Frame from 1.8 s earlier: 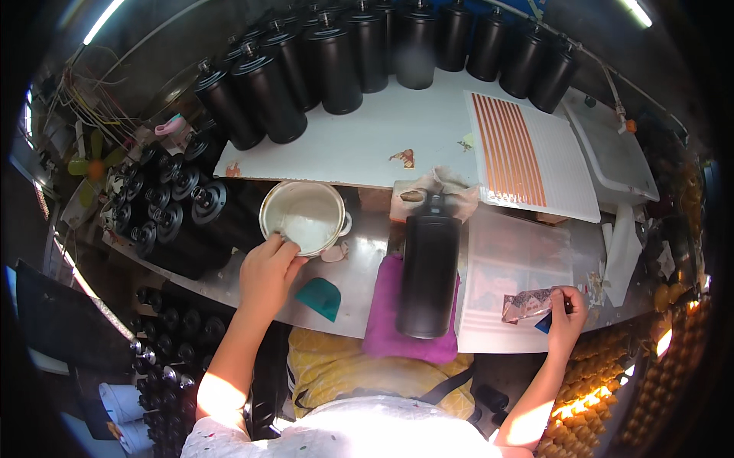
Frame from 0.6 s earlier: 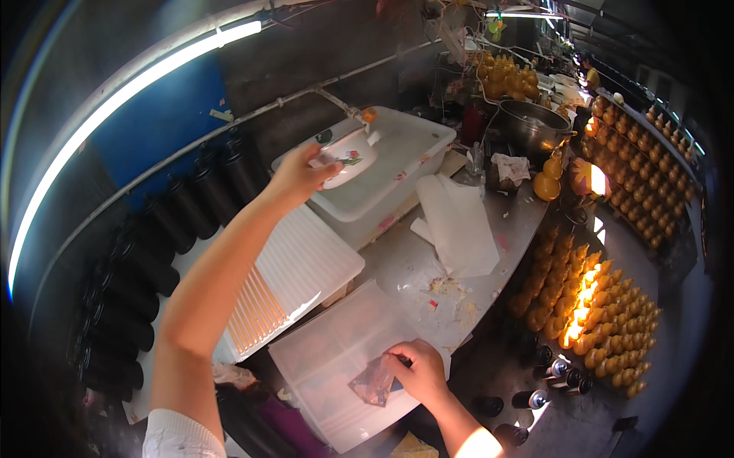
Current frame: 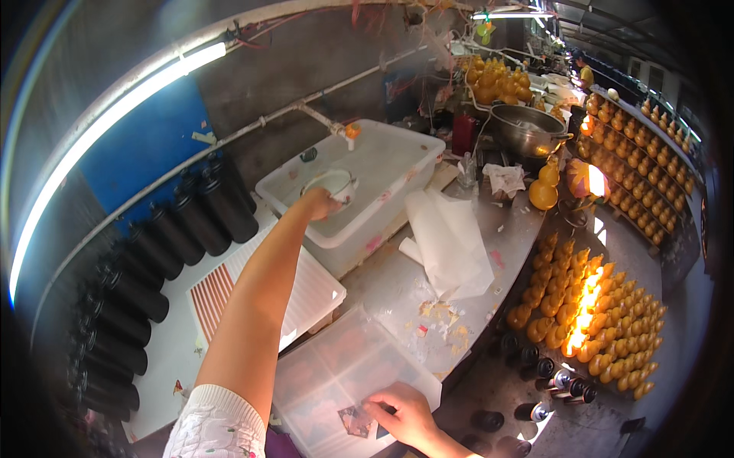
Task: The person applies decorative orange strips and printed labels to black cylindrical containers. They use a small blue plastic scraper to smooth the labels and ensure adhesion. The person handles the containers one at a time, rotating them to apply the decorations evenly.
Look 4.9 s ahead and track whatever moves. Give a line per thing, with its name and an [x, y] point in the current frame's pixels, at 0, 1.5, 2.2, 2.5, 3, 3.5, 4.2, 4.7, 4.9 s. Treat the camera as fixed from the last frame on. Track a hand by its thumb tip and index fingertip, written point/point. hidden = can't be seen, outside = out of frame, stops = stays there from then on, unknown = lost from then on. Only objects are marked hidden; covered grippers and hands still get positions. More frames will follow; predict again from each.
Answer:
white enamel pot: [329, 190] [339, 206] [280, 192] [184, 279] [138, 443] outside [184, 436] [184, 433] [176, 441]
printed decal label: [357, 420] [349, 427] [357, 422] [359, 414] [367, 403] [365, 408] [359, 420] [320, 444] [322, 448]
blue plastic scraper: [383, 428] [376, 439] [385, 429] [387, 413] [391, 405] [392, 413] [382, 433] [343, 456] outside
left hand: [341, 205]/[333, 207] [341, 226]/[334, 220] [285, 223]/[275, 218] [194, 313]/[187, 305] outside outside [199, 452]/[193, 453] [190, 440]/[191, 440] [197, 455]/[188, 443]
right hand: [367, 406]/[368, 402] [361, 419]/[364, 417] [372, 407]/[375, 405] [377, 390]/[380, 386] [381, 380]/[382, 377] [381, 388]/[384, 385] [373, 407]/[373, 406] [333, 432]/[332, 435] [334, 438]/[331, 439]

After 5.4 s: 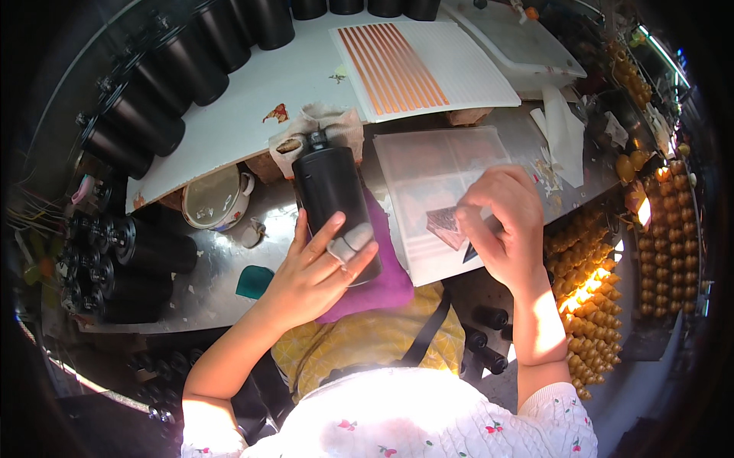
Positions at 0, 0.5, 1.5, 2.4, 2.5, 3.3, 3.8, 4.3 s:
printed decal label: [447, 226] [381, 226] [336, 223] [335, 219] [335, 220] [339, 224] stops
blue plastic scraper: [474, 247] [415, 225] [388, 216] [413, 275] [412, 275] [399, 251] [382, 223] [383, 227]
left hand: [346, 279]/[369, 245] [374, 259]/[337, 187] [294, 181]/[296, 194] [314, 257]/[308, 272] [315, 258]/[308, 272] [327, 250]/[296, 201] [335, 242]/[305, 187] [341, 244]/[307, 189]
right hand: [458, 210]/[472, 208] [371, 211]/[387, 202] [358, 165]/[362, 175] [373, 249]/[386, 245] [374, 250]/[386, 246] [369, 214]/[373, 207] [353, 180]/[361, 163] [352, 187]/[364, 153]

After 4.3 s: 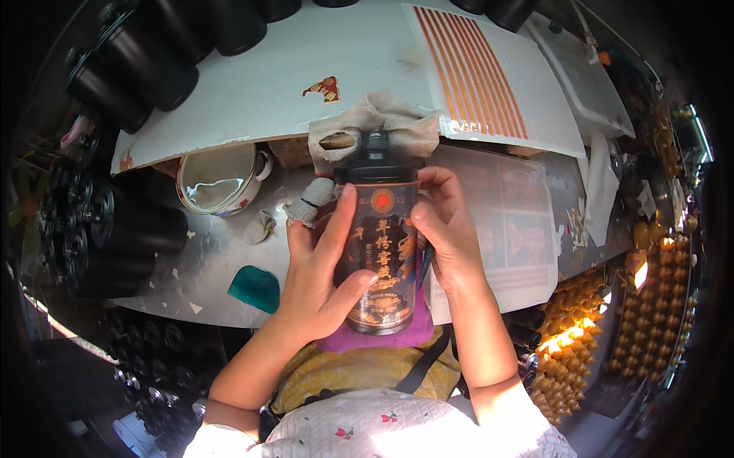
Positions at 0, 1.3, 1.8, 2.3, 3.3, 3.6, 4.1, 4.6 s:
blue plastic scraper: [425, 263] [427, 309] stops
left hand: [375, 276]/[346, 197] [332, 219]/[340, 192] [337, 181]/[340, 179] [345, 195]/[345, 175] [313, 218]/[340, 193] [327, 214]/[342, 192] [342, 192]/[346, 189] [344, 188]/[342, 184]
right hand: [404, 210]/[422, 167] [405, 276]/[429, 191] [403, 277]/[429, 190] [402, 277]/[430, 191] [407, 278]/[434, 195] stops

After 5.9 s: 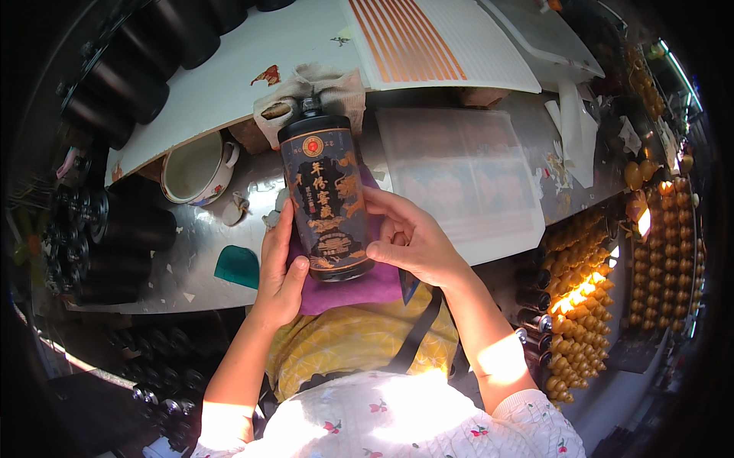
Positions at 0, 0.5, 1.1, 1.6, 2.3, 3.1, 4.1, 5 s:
blue plastic scraper: [407, 281] [397, 260] [398, 249] [419, 246] [408, 236] [396, 224] [372, 177] [364, 160]
teal plastic scraper: [237, 266] [237, 266] [237, 266] [237, 266] [248, 281] [282, 241] [262, 190] [278, 180]
left hand: [307, 259]/[285, 201] [320, 256]/[280, 177] [329, 275]/[279, 170] [314, 277]/[263, 180] [251, 298]/[240, 262] [290, 239]/[275, 224] [255, 172]/[247, 163] [272, 167]/[256, 151]
right hand: [366, 251]/[362, 190] [359, 246]/[364, 143] [364, 263]/[358, 143] [410, 192]/[407, 143] [323, 175]/[318, 160] [386, 226]/[407, 219] [372, 175]/[386, 174] [362, 166]/[390, 164]

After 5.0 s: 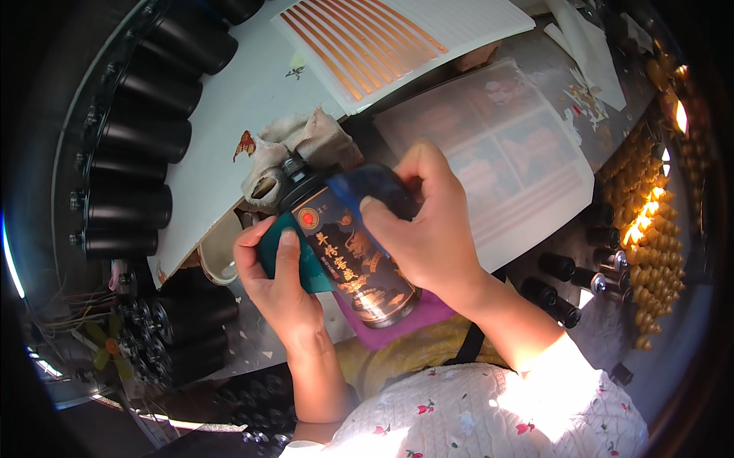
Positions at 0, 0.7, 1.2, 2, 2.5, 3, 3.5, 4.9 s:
black cylindrical bottle: [350, 248] [356, 239] [360, 235] [375, 230] [375, 229] [356, 239] [352, 243] [345, 247]
printed decal label: [349, 254] [356, 245] [364, 239] [389, 240] [382, 232] [361, 242] [357, 246] [350, 253]
blue plastic scraper: [372, 195] [358, 153] [415, 259] [283, 223] [418, 170] [516, 137] [486, 112] [512, 275]
teal plastic scraper: [294, 254] [342, 324] [345, 330] [335, 325] [345, 323] [293, 319] stops
thin orange decal strip: [411, 19] [411, 19] [411, 19] [411, 19] [411, 19] [411, 19] [406, 18] [390, 246]
left hand: [287, 235]/[267, 225] [377, 316]/[322, 261] [380, 312]/[319, 259] [405, 308]/[320, 259] [400, 315]/[324, 254] [330, 300]/[297, 269] [397, 302]/[307, 258] [391, 341]/[361, 325]
right hand: [372, 202]/[401, 189] [367, 182]/[375, 157] [421, 280]/[421, 270] [332, 245]/[313, 246] [426, 330]/[392, 336] [489, 87]/[473, 64] [474, 57]/[481, 56] [457, 120]/[435, 50]

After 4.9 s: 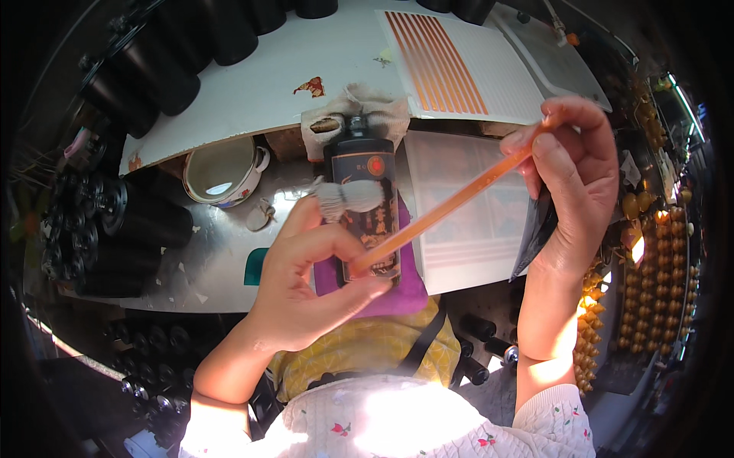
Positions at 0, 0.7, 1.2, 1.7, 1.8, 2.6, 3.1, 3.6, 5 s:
black cylindrical bottle: [366, 210] [366, 210] [366, 210] [366, 210] [366, 210] [366, 210] [366, 210] [360, 207] [351, 232]
printed decal label: [368, 218] [368, 218] [368, 218] [368, 218] [368, 218] [368, 218] [368, 218] [376, 220] [341, 249]
blue plastic scraper: [534, 232] [479, 281] [476, 205] [481, 207] [481, 206] [486, 204] [486, 205] [489, 205] [463, 211]
thin orange decal strip: [445, 206] [399, 248] [391, 160] [396, 161] [396, 161] [394, 169] [397, 171] [413, 185] [389, 176]
left hand: [380, 306]/[356, 283] [359, 301]/[332, 285] [300, 172]/[290, 186] [311, 162]/[300, 172] [313, 163]/[301, 172] [304, 167]/[298, 177] [308, 169]/[301, 178] [374, 249]/[360, 188] [368, 328]/[324, 234]
right hand: [537, 145]/[543, 114] [479, 241]/[495, 218] [484, 146]/[496, 136] [489, 149]/[497, 140] [489, 148]/[497, 139] [493, 150]/[497, 146] [494, 150]/[497, 147] [498, 152]/[499, 145] [470, 159]/[473, 148]

